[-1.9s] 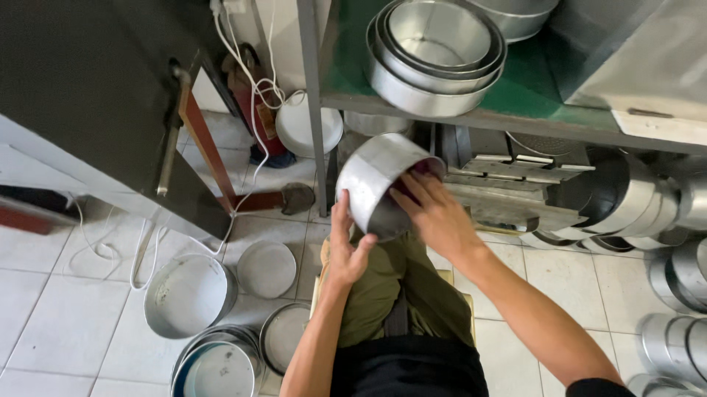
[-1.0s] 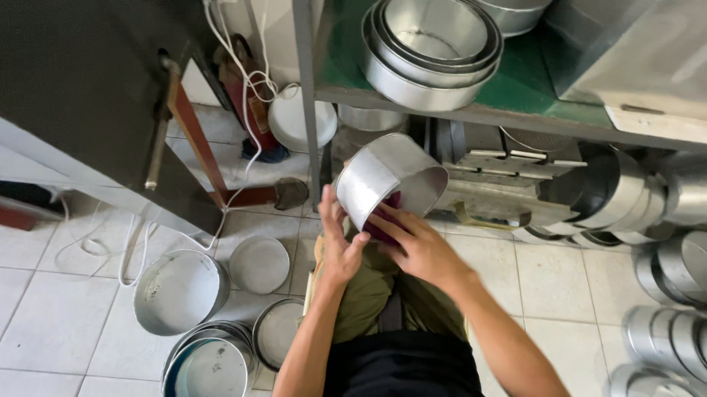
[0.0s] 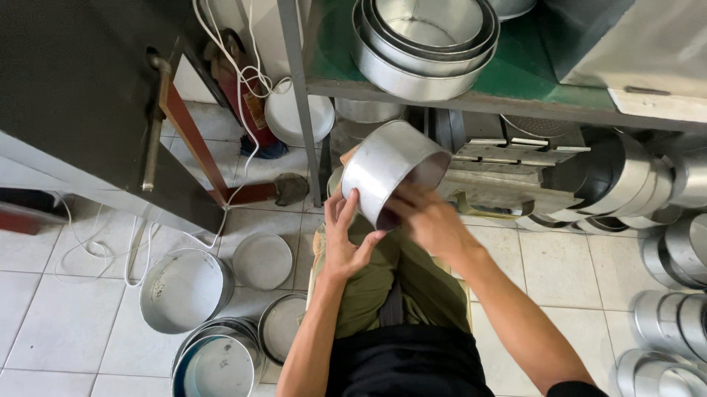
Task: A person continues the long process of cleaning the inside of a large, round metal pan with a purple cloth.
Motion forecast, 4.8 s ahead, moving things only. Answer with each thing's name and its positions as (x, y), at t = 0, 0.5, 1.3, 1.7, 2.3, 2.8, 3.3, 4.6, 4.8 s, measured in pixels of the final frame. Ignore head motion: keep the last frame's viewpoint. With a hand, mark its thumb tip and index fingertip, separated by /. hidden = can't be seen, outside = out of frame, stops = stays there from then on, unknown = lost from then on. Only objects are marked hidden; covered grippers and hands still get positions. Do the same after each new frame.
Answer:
purple cloth: (398, 204) (386, 222) (419, 161) (384, 211) (399, 212) (382, 221) hidden hidden hidden
left hand: (383, 231)/(354, 189) (384, 232)/(352, 190) (387, 230)/(352, 186) (384, 231)/(350, 188) (377, 242)/(349, 198) (382, 250)/(346, 196) (386, 243)/(357, 202) (388, 237)/(360, 197) (392, 238)/(363, 198)
right hand: (398, 210)/(385, 205) (390, 219)/(376, 213) (413, 184)/(405, 180) (388, 226)/(369, 216) (386, 237)/(379, 229) (355, 225)/(350, 210) (405, 197)/(396, 199) (409, 190)/(396, 187) (409, 201)/(406, 205)

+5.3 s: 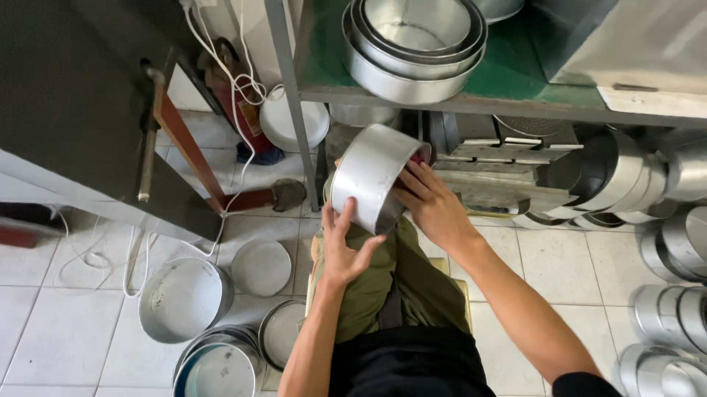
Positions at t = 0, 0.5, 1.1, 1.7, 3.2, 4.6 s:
small deep aluminium pan: (379, 178) (387, 186) (378, 173) (383, 175) (434, 168) outside
purple cloth: (415, 161) (398, 188) (372, 226) hidden (463, 233) (465, 71)
left hand: (380, 239)/(350, 202) (387, 245)/(343, 206) (367, 237)/(335, 197) (377, 235)/(351, 197) (382, 159)/(382, 132) (386, 79)/(377, 15)
right hand: (401, 192)/(396, 190) (388, 239)/(380, 226) (373, 220)/(350, 210) (384, 238)/(377, 230) (476, 210)/(466, 203) (442, 88)/(446, 12)

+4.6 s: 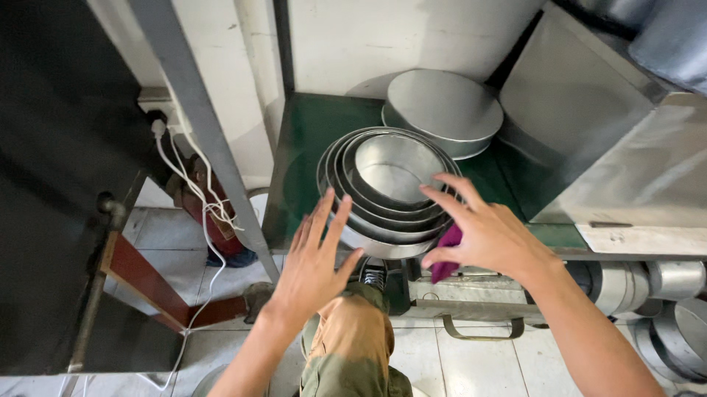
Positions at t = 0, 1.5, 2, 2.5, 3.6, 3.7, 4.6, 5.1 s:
small deep aluminium pan: (398, 169) (399, 187) (395, 197) hidden hidden hidden hidden hidden
purple cloth: (446, 254) (430, 292) (429, 296) (407, 308) (366, 214) (375, 236) (386, 222) (370, 203)
stack of nested round metal pans: (389, 193) (387, 191) (378, 196) (379, 137) (315, 135) (310, 128) (326, 109) (325, 107)
left hand: (362, 252)/(349, 198) (376, 327)/(384, 322) (383, 291)/(394, 287) (301, 257)/(347, 219) (304, 133)/(267, 161) (304, 128)/(264, 157) (300, 120)/(272, 139) (325, 118)/(290, 132)
right hand: (423, 269)/(421, 192) (420, 246)/(407, 230) (411, 260)/(399, 245) (421, 231)/(421, 191) (357, 179)/(355, 185) (372, 186)/(372, 168) (372, 171)/(378, 131) (350, 159)/(355, 120)

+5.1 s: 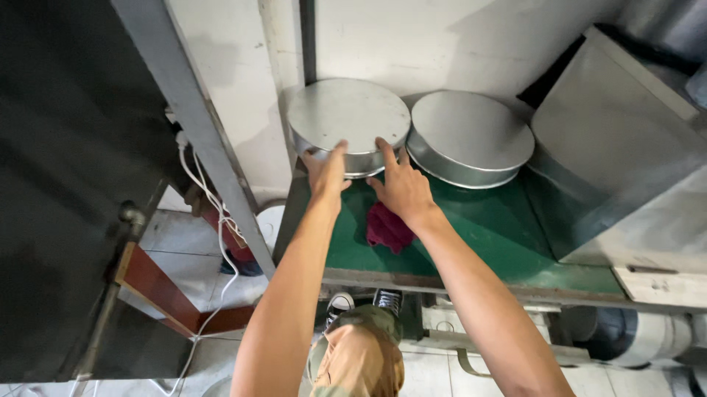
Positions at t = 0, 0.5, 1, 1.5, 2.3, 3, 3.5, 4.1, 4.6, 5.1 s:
purple cloth: (389, 227) (388, 237) (395, 249) (278, 339) outside outside (508, 394) outside (498, 393) (481, 362)
stack of nested round metal pans: (348, 127) (349, 124) (354, 159) stops
left hand: (347, 138)/(311, 149) (315, 148)/(313, 153) (397, 255)/(385, 228) (232, 319)/(243, 314) outside/(467, 389) (501, 396)/(488, 381) (502, 390)/(494, 359) (425, 327)/(422, 337) (450, 348)/(460, 326) (409, 345)/(423, 333)
right hand: (370, 181)/(378, 140) (367, 190)/(382, 142) (400, 204)/(394, 190) (309, 343)/(310, 295) (487, 395)/(505, 358) outside/(487, 382) (572, 377)/(569, 362) (541, 377)/(474, 370) (581, 384)/(611, 329) (569, 361)/(570, 336)

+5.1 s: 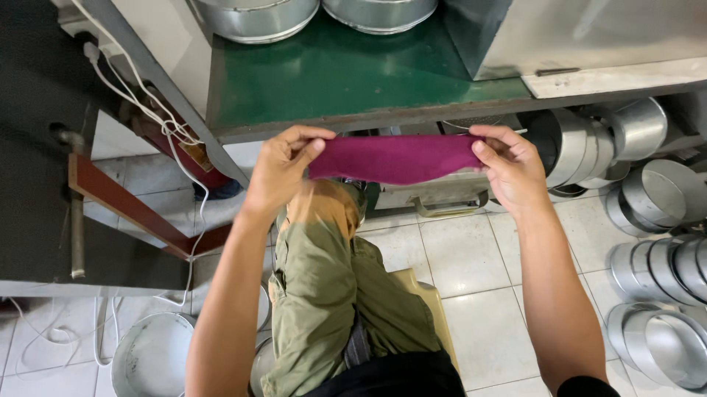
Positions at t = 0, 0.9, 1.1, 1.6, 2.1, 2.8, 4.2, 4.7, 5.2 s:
purple cloth: (398, 158) (385, 152) (385, 145) (392, 147) (372, 180) (330, 192) (375, 193) (371, 198) (383, 198)
left hand: (325, 144)/(336, 132) (307, 140)/(298, 121) (306, 136)/(301, 120) (308, 139)/(300, 127) (321, 130)/(330, 127) (325, 163)/(350, 136) (347, 178)/(348, 171) (348, 183)/(339, 191) (359, 212)/(356, 186)
right hand: (474, 146)/(475, 128) (482, 127)/(487, 106) (477, 125)/(476, 114) (497, 115)/(493, 109) (428, 223)/(398, 222) (338, 272)/(317, 270) (411, 153)/(404, 150) (410, 167)/(413, 152) (425, 168)/(427, 148)

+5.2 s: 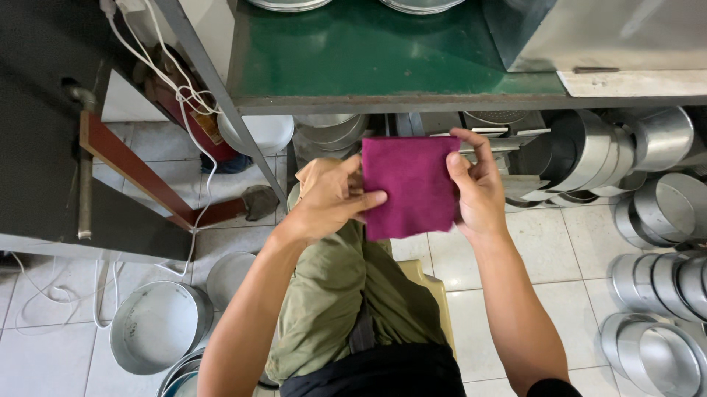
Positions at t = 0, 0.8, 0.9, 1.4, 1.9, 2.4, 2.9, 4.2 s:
purple cloth: (410, 185) (398, 189) (397, 191) (388, 185) (395, 190) (392, 206) (368, 215) (145, 378)
left hand: (387, 197)/(383, 170) (384, 212)/(387, 167) (379, 210)/(382, 168) (368, 203)/(370, 169) (376, 218)/(390, 181) (353, 208)/(389, 223) (354, 227)/(355, 210) (92, 390)/(90, 382)
right hand: (456, 158)/(459, 137) (431, 199)/(457, 125) (429, 200)/(454, 126) (419, 183)/(403, 182) (419, 213)/(427, 173) (448, 194)/(409, 159) (383, 213)/(384, 186) (144, 370)/(134, 365)

